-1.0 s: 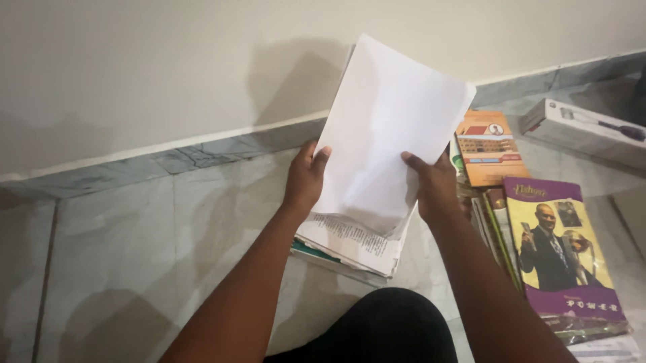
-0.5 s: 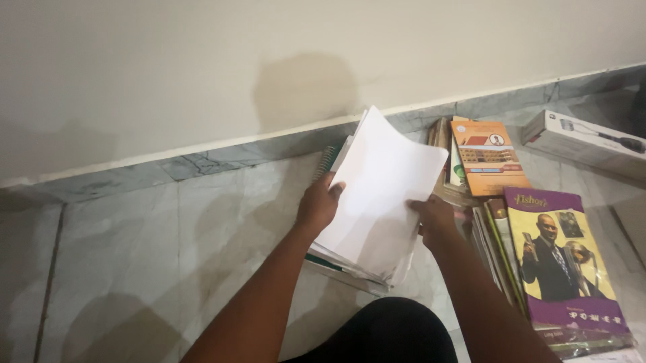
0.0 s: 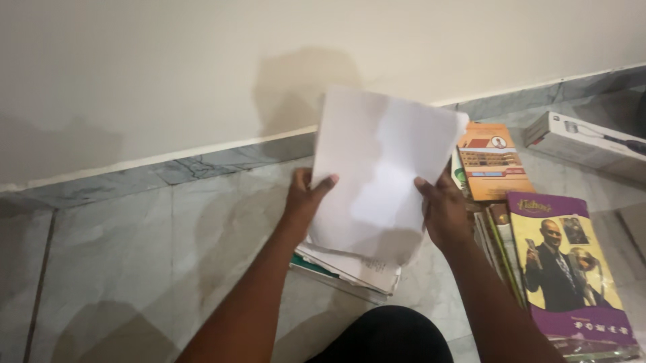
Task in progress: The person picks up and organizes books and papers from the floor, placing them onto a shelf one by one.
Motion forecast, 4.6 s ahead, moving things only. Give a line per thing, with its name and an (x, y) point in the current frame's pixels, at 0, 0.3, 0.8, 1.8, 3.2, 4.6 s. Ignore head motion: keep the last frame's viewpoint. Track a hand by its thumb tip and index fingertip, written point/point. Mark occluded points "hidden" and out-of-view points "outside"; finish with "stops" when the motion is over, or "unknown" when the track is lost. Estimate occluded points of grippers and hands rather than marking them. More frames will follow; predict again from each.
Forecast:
stack of white papers: (382, 173) (378, 137) (388, 157) (388, 160) (360, 208) (358, 199)
left hand: (334, 179)/(319, 174) (336, 145)/(326, 136) (353, 179)/(344, 167) (344, 170)/(340, 168) (298, 187)/(304, 176) (313, 200)/(313, 179)
right hand: (420, 184)/(419, 160) (416, 154)/(415, 132) (397, 176)/(402, 166) (399, 179)/(401, 176) (397, 167)/(390, 157) (407, 179)/(396, 170)

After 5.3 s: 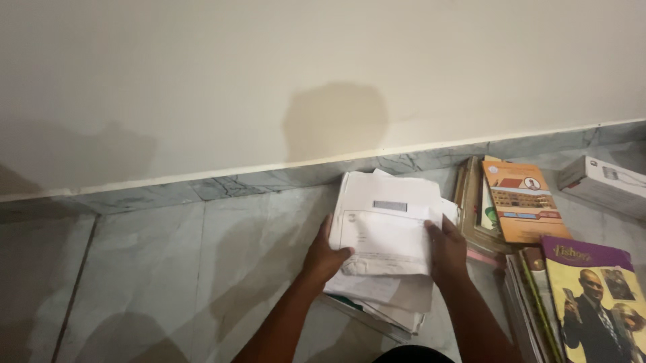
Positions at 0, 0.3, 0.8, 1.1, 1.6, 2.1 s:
left hand: (351, 250)/(335, 215) (360, 257)/(364, 239) (366, 262)/(366, 258) (371, 283)/(372, 266) (365, 287)/(371, 280) (365, 269)/(365, 266)
right hand: (427, 222)/(426, 210) (426, 232)/(437, 215) (379, 284)/(378, 256) (381, 287)/(384, 269) (379, 291)/(389, 271) (376, 287)/(387, 271)

